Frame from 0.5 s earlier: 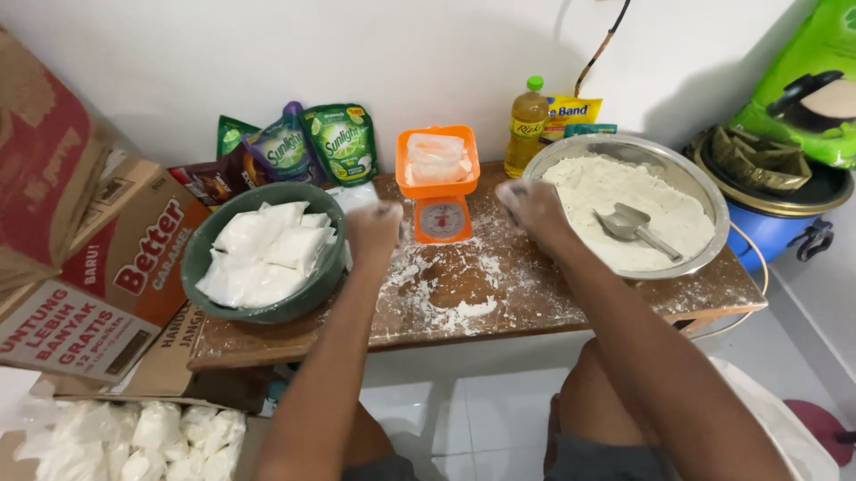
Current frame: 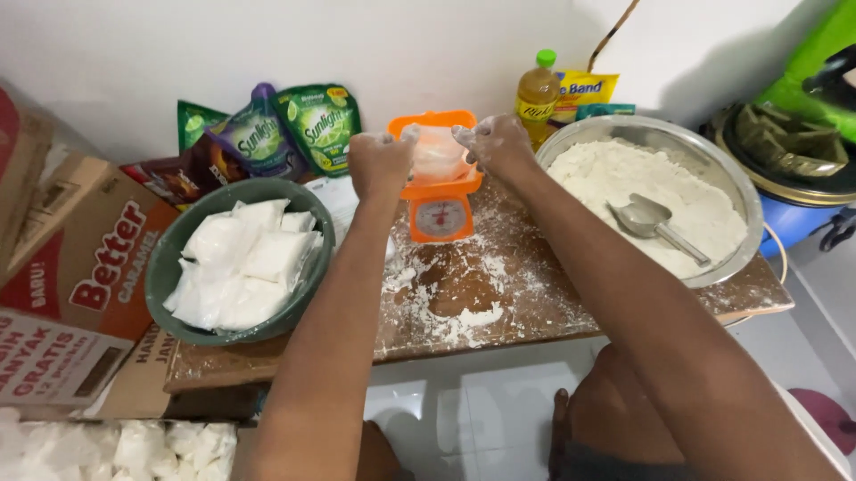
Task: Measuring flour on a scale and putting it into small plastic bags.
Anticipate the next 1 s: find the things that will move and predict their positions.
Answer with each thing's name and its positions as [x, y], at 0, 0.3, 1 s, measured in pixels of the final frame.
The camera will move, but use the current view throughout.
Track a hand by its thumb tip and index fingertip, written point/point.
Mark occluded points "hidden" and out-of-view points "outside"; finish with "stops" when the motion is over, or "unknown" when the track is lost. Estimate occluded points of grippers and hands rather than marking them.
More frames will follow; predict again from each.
small clear plastic bag of flour: [437, 154] [435, 154] [482, 96]
left hand: [408, 139]/[407, 158] [406, 145]/[412, 160] [441, 85]/[442, 113]
right hand: [455, 132]/[464, 147] [457, 143]/[454, 153] [503, 68]/[509, 77]

